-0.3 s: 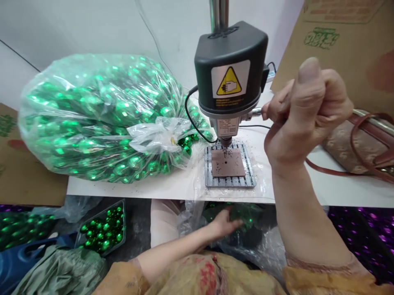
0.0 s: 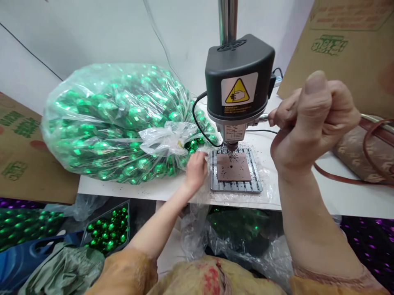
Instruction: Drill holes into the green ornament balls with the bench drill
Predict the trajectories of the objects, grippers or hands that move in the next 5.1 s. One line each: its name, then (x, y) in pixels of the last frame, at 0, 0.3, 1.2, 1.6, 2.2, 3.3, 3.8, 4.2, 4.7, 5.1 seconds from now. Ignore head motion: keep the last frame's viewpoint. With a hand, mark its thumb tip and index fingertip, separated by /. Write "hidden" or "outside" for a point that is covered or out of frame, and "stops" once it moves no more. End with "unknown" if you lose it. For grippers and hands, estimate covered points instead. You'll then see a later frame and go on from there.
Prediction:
shiny green ornament ball: (192, 148) (192, 145) (229, 158) (237, 161) (236, 161) (235, 174) hidden hidden hidden hidden
shiny green ornament ball: hidden hidden (197, 143) (197, 143) (197, 143) (197, 143) (197, 143) (195, 142) (226, 158) (235, 160)
left hand: (203, 165)/(210, 162) (199, 151)/(201, 149) (228, 161)/(222, 152) (237, 167)/(230, 153) (238, 168)/(231, 154) (239, 182)/(228, 168) (213, 173)/(220, 167) (201, 148)/(201, 140) (227, 160)/(221, 150) (236, 166)/(228, 153)
right hand: (319, 80)/(295, 120) (317, 81)/(293, 122) (320, 82)/(297, 120) (314, 83)/(294, 122) (300, 111)/(295, 143) (310, 67)/(296, 115) (313, 73)/(296, 116) (314, 76)/(297, 121) (314, 79)/(299, 120) (317, 77)/(296, 120)

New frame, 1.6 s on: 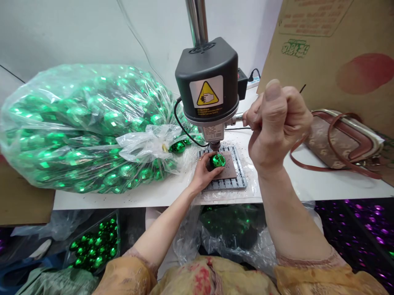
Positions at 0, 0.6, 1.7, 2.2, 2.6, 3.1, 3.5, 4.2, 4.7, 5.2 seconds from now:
shiny green ornament ball: (218, 161) (218, 161) (214, 176) hidden hidden hidden hidden hidden hidden hidden
shiny green ornament ball: (181, 146) (181, 146) (181, 146) (181, 146) (180, 144) (209, 159) (218, 160) (218, 162) (218, 161) (231, 211)
left hand: (223, 166)/(216, 153) (224, 167)/(217, 154) (225, 181)/(214, 168) (200, 174)/(207, 168) (189, 150)/(188, 142) (213, 160)/(208, 151) (222, 166)/(214, 153) (224, 167)/(216, 155) (224, 167)/(216, 155) (239, 225)/(238, 209)
right hand: (271, 87)/(262, 122) (264, 113)/(267, 141) (267, 72)/(264, 115) (269, 78)/(263, 117) (270, 81)/(264, 121) (270, 83)/(266, 120) (273, 82)/(264, 120) (264, 120)/(265, 145) (258, 127)/(269, 151) (270, 72)/(262, 116)

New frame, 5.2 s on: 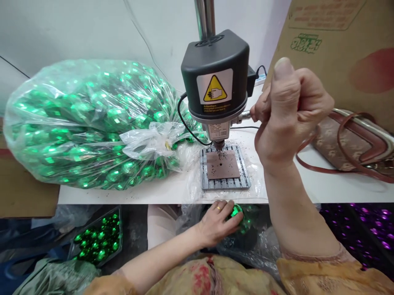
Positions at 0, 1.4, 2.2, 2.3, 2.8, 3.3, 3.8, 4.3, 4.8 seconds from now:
shiny green ornament ball: hidden (210, 154) (221, 160) (221, 160) (222, 160) (222, 160) (221, 159) (239, 220) hidden
left hand: (241, 225)/(240, 209) (211, 156)/(206, 147) (225, 165)/(218, 153) (225, 165)/(218, 153) (225, 166)/(219, 153) (225, 166)/(219, 153) (225, 165)/(217, 154) (240, 222)/(239, 206) (206, 140)/(205, 134)
right hand: (286, 64)/(273, 113) (289, 71)/(275, 115) (288, 72)/(277, 115) (287, 76)/(277, 118) (276, 112)/(280, 141) (270, 124)/(275, 149) (276, 88)/(274, 129) (287, 65)/(275, 111) (283, 71)/(274, 116)

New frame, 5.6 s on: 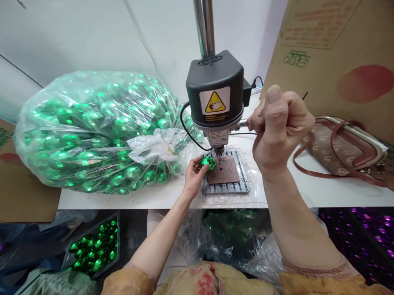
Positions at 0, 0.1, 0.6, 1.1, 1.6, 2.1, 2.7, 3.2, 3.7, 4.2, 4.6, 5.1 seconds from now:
shiny green ornament ball: (209, 163) (211, 164) (216, 164) (220, 165) (222, 165) (222, 165) (222, 165) (247, 229) hidden hidden hidden hidden
shiny green ornament ball: hidden hidden hidden hidden hidden hidden hidden hidden hidden (191, 154) (208, 164) (219, 164)
left hand: (209, 163)/(203, 159) (212, 164)/(206, 158) (221, 170)/(213, 156) (226, 168)/(217, 157) (228, 170)/(218, 159) (228, 170)/(219, 159) (229, 169)/(219, 159) (253, 236)/(250, 216) (201, 139)/(202, 136) (193, 151)/(192, 146) (208, 162)/(203, 157) (222, 165)/(214, 158)
right hand: (274, 89)/(267, 124) (273, 90)/(267, 124) (274, 91)/(268, 126) (275, 92)/(269, 126) (269, 113)/(272, 142) (263, 131)/(268, 154) (264, 126)/(268, 152) (270, 82)/(266, 120) (272, 87)/(265, 123) (271, 90)/(266, 124) stops

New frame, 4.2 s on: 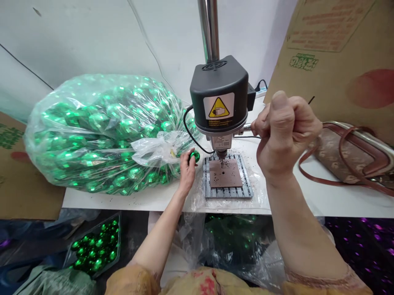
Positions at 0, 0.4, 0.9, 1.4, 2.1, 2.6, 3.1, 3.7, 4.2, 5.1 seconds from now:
shiny green ornament ball: (194, 157) (211, 167) (221, 167) (223, 168) (224, 168) (224, 169) (238, 212) hidden hidden hidden
left hand: (195, 154)/(195, 149) (211, 166)/(206, 160) (224, 169)/(217, 161) (229, 173)/(222, 162) (229, 172)/(222, 163) (229, 172)/(222, 162) (245, 216)/(239, 202) (196, 156)/(197, 157) (204, 146)/(196, 145) (223, 174)/(217, 162)
right hand: (277, 97)/(271, 130) (279, 96)/(273, 129) (280, 99)/(272, 129) (276, 115)/(276, 145) (267, 137)/(273, 160) (262, 148)/(273, 167) (274, 94)/(274, 131) (275, 100)/(272, 133) (275, 103)/(273, 135) (276, 107)/(275, 136)

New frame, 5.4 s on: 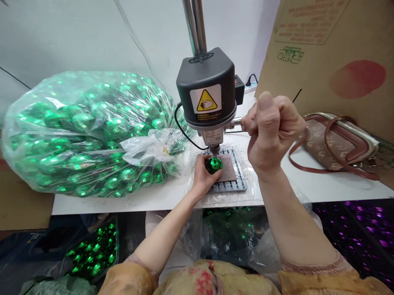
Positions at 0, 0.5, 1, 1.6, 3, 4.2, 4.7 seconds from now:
left hand: (221, 168)/(213, 157) (224, 170)/(215, 158) (225, 170)/(214, 158) (225, 170)/(215, 159) (188, 140)/(187, 138) (218, 165)/(209, 154) (224, 168)/(213, 157)
right hand: (263, 98)/(263, 128) (262, 110)/(265, 137) (257, 129)/(264, 151) (258, 120)/(264, 148) (260, 77)/(261, 113) (262, 84)/(262, 118) (264, 85)/(262, 119)

